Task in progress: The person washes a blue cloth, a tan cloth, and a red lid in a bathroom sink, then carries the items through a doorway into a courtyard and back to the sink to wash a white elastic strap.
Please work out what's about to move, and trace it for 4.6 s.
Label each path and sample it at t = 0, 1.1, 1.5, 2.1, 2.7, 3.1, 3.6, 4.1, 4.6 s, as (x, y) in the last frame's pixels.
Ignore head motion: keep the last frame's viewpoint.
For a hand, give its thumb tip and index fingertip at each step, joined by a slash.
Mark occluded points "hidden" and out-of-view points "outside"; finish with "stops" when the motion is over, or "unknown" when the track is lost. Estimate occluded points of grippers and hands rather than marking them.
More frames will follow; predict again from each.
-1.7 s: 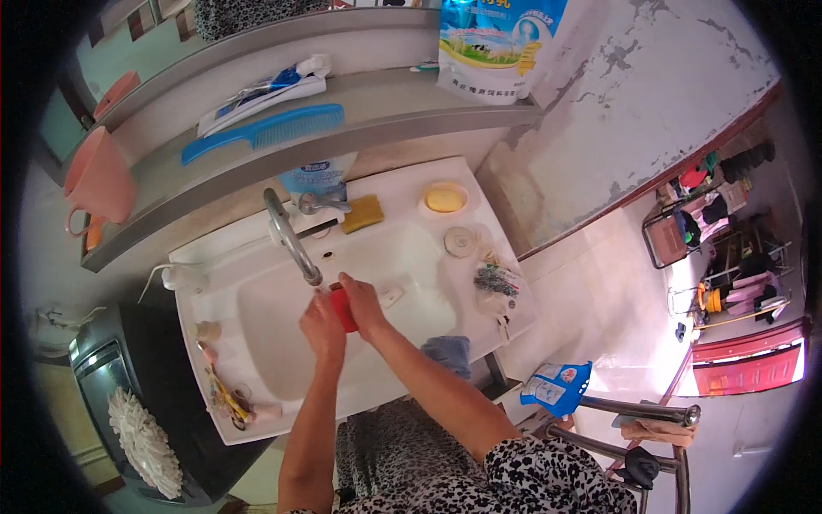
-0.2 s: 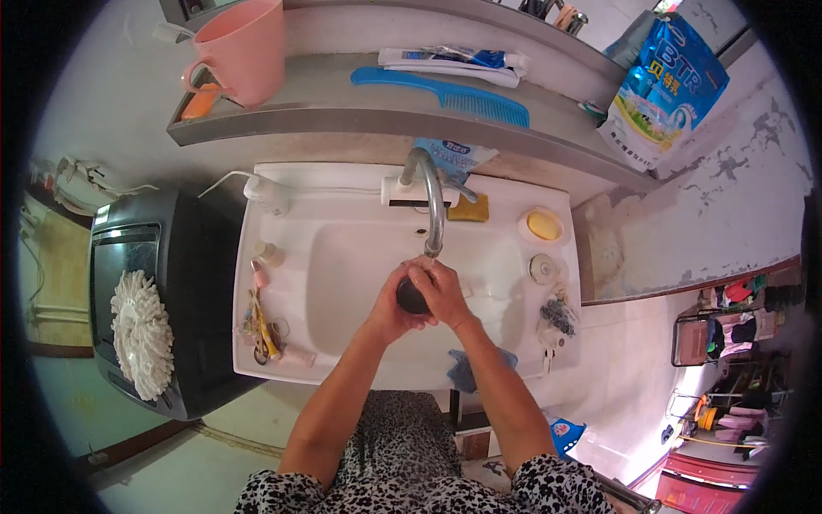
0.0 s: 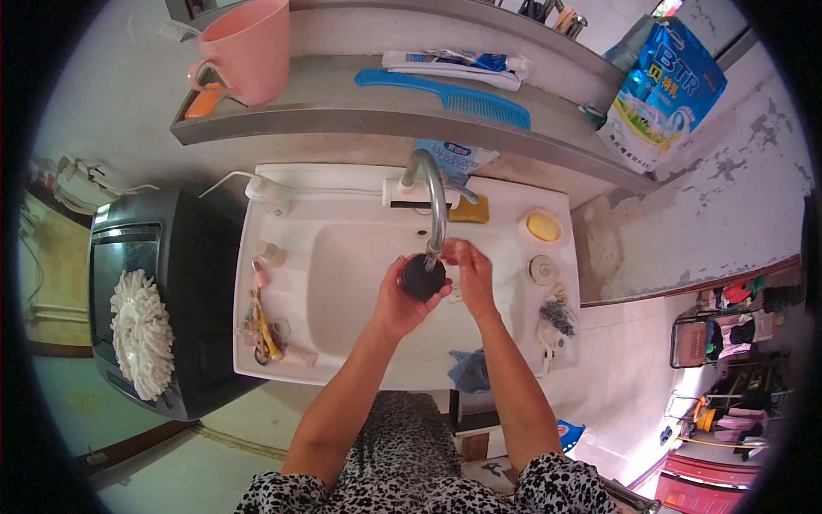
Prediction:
round red container with black inside: (423, 278) (400, 302) (387, 315) (365, 325) (390, 347) (349, 418) (348, 454) (358, 465) (371, 479)
tan cloth: hidden hidden hidden hidden outside outside outside (345, 504) (355, 477)
left hand: (403, 257)/(431, 258) (404, 262)/(425, 269) (366, 280)/(407, 298) (376, 328)/(350, 312) (325, 463)/(315, 457) outside outside (410, 493)/(389, 484) (308, 439)/(317, 420)
right hand: (454, 245)/(443, 246) (406, 274)/(402, 254) (481, 284)/(450, 279) (416, 302)/(401, 301) (392, 357)/(374, 326) (345, 425)/(325, 405) (343, 453)/(325, 438) (377, 462)/(344, 463) (384, 469)/(354, 453)

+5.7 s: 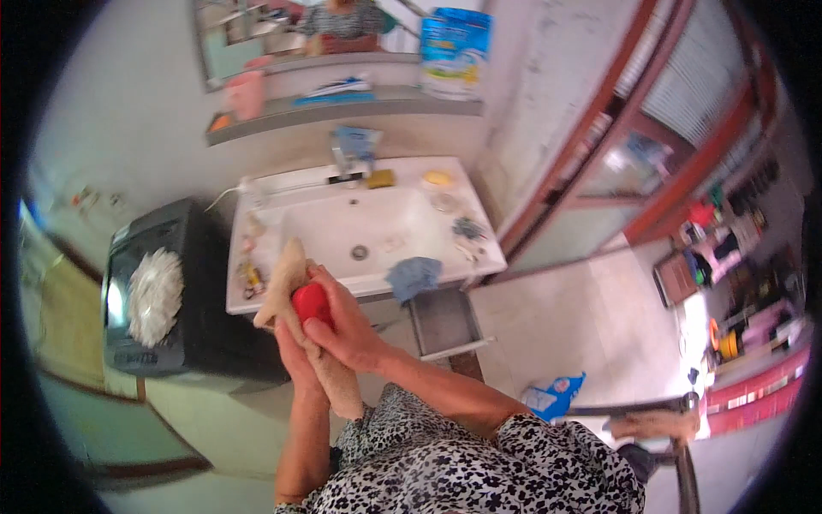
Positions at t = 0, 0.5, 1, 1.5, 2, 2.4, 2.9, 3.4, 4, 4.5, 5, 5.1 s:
round red container with black inside: (312, 306) (445, 315) (590, 291) (661, 306) (699, 315) (700, 287) (728, 327) (732, 344) (744, 372) (749, 389) (752, 401) (752, 404)
tan cloth: (302, 328) (427, 376) (563, 283) (674, 285) (687, 305) (692, 286) (719, 316) (729, 333) (746, 356) (755, 376) (748, 391) (751, 392)
left hand: (280, 321)/(302, 297) (408, 314)/(418, 326) (568, 309)/(565, 288) (667, 292)/(665, 290) (695, 292)/(697, 304) (697, 282)/(699, 291) (717, 324)/(718, 325) (733, 332)/(731, 337) (745, 362)/(743, 362) (752, 382)/(751, 383) (751, 391)/(750, 395) (753, 394)/(752, 400)
right hand: (308, 320)/(315, 275) (439, 316)/(461, 293) (600, 306)/(590, 285) (658, 311)/(667, 306) (702, 309)/(701, 310) (702, 287)/(704, 287) (728, 316)/(726, 328) (734, 340)/(732, 344) (749, 362)/(746, 364) (750, 388)/(749, 388) (752, 394)/(752, 395) (754, 393)/(755, 396)

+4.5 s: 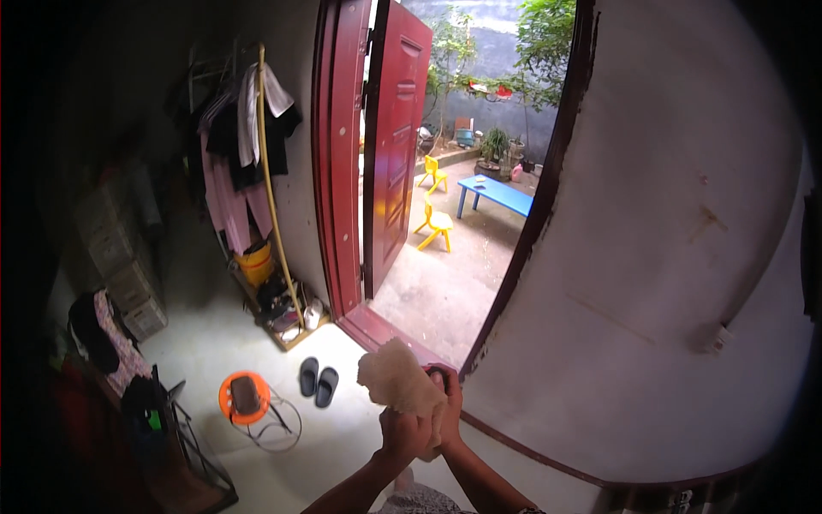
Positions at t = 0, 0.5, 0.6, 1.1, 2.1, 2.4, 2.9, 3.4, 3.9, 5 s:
round red container with black inside: (437, 378) (432, 286) (431, 268) (428, 221) (494, 179) (497, 168) (490, 151) (483, 153) (470, 164) (422, 210)
tan cloth: (402, 382) (401, 313) (394, 281) (415, 228) (485, 176) (488, 169) (483, 152) (481, 156) (463, 168) (434, 221)
left hand: (427, 401)/(423, 387) (393, 282)/(405, 279) (394, 252)/(411, 254) (416, 224)/(419, 226) (483, 175)/(486, 176) (494, 171)/(494, 170) (489, 152)/(485, 152) (480, 152)/(479, 154) (457, 162)/(457, 165) (431, 215)/(426, 224)
right hand: (433, 375)/(428, 370) (406, 277)/(405, 273) (398, 259)/(403, 247) (426, 217)/(427, 216) (489, 175)/(490, 177) (498, 167)/(499, 168) (493, 149)/(491, 151) (485, 150)/(482, 152) (466, 158)/(461, 162) (426, 207)/(419, 213)

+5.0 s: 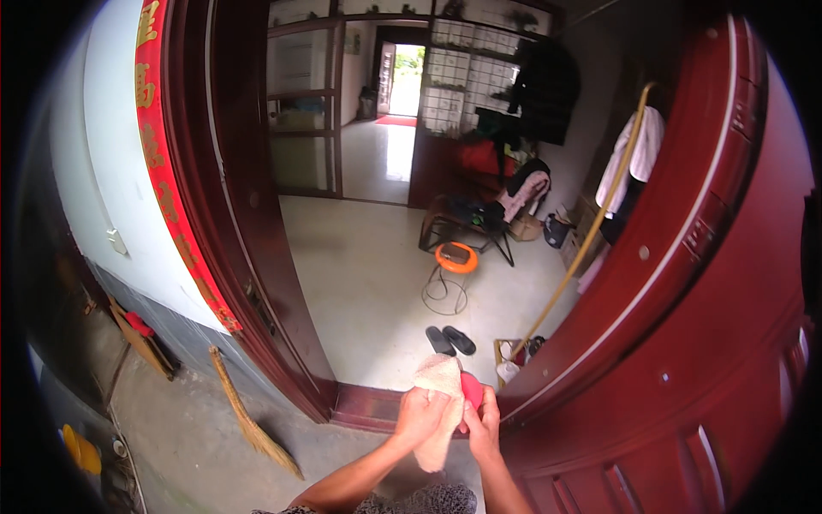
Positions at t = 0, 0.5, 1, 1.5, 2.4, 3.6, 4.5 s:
round red container with black inside: (470, 392) (449, 308) (388, 253) (344, 217) (314, 165) (276, 142) (234, 132)
tan cloth: (439, 398) (426, 320) (378, 273) (353, 246) (309, 166) (279, 149) (241, 140)
left hand: (446, 388)/(446, 386) (435, 319)/(436, 322) (371, 257)/(376, 269) (346, 227)/(350, 236) (303, 160)/(307, 161) (269, 145)/(275, 147) (232, 138)/(233, 141)
right hand: (470, 400)/(470, 389) (451, 304)/(446, 305) (389, 241)/(384, 250) (350, 205)/(348, 212) (313, 161)/(312, 165) (275, 143)/(273, 143) (236, 137)/(229, 137)

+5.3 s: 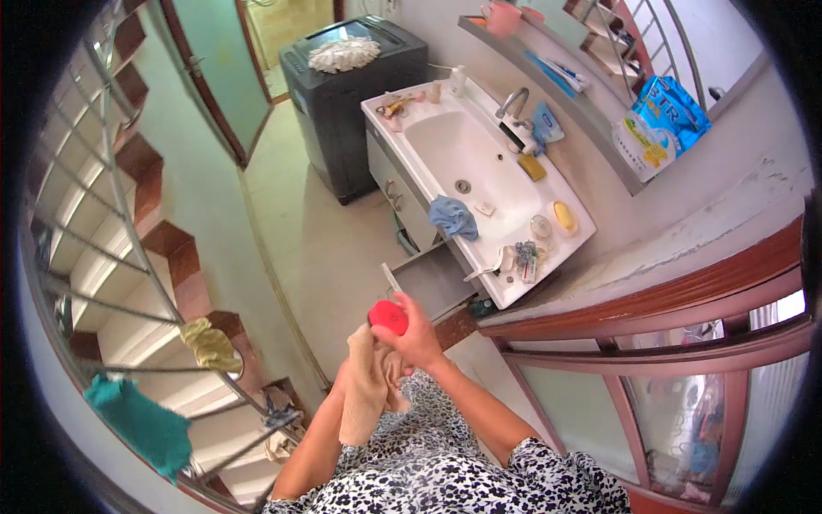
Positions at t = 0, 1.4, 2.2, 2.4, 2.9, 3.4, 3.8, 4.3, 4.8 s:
round red container with black inside: (388, 319) (447, 265) stops
tan cloth: (370, 382) (386, 252) (343, 169) (305, 181) (196, 277) hidden hidden hidden hidden
white elastic strap: (497, 263) (502, 265) (528, 265) (532, 267) (508, 240) (537, 219) (557, 140) (624, 262) (617, 282)
left hand: (386, 343)/(395, 338) (389, 233)/(395, 240) (353, 155)/(352, 152) (298, 161)/(294, 165) (192, 258)/(185, 256) (340, 195)/(344, 196) (494, 202)/(506, 179) (535, 263)/(546, 257) (575, 192)/(566, 205)
right hand: (379, 332)/(397, 299) (491, 283)/(493, 285) (558, 286)/(561, 287) (576, 273)/(579, 276) (544, 245)/(543, 249) (604, 220)/(603, 233) (641, 139)/(647, 149) (767, 294)/(761, 280) (672, 441)/(672, 432)

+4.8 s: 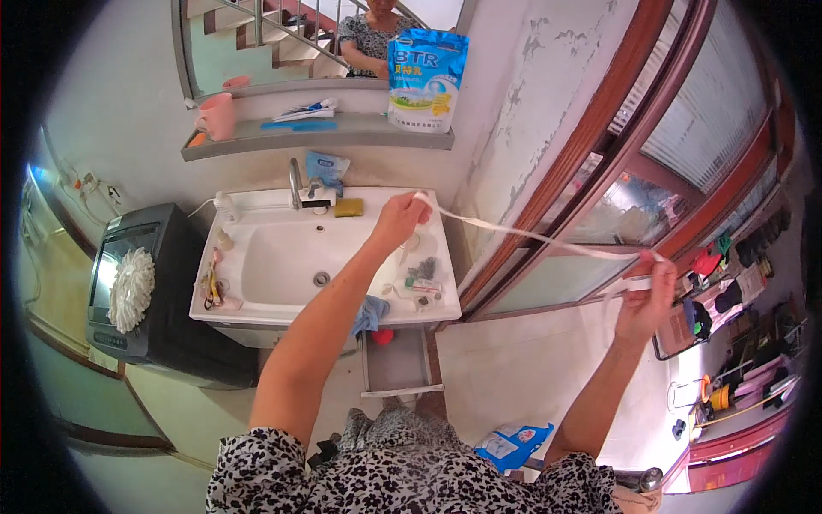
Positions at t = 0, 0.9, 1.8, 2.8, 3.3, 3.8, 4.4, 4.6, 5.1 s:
white elastic strap: (539, 238) (524, 275) (418, 346) (413, 350) (378, 346) (356, 332) (403, 389) (378, 354) (368, 345)
left hand: (424, 201)/(425, 215) (362, 298)/(359, 306) (353, 311)/(372, 316) (415, 349)/(442, 357) (409, 359)/(436, 357) (387, 353)/(394, 336) (408, 402)/(411, 402) (359, 335)/(410, 353) (376, 350)/(389, 325)
right hand: (661, 264)/(655, 259) (640, 262)/(632, 266) (551, 326)/(564, 310) (433, 348)/(429, 337) (410, 384)/(408, 379) (399, 393)/(399, 384) (408, 367)/(404, 358) (406, 358)/(391, 356) (397, 371)/(391, 366)

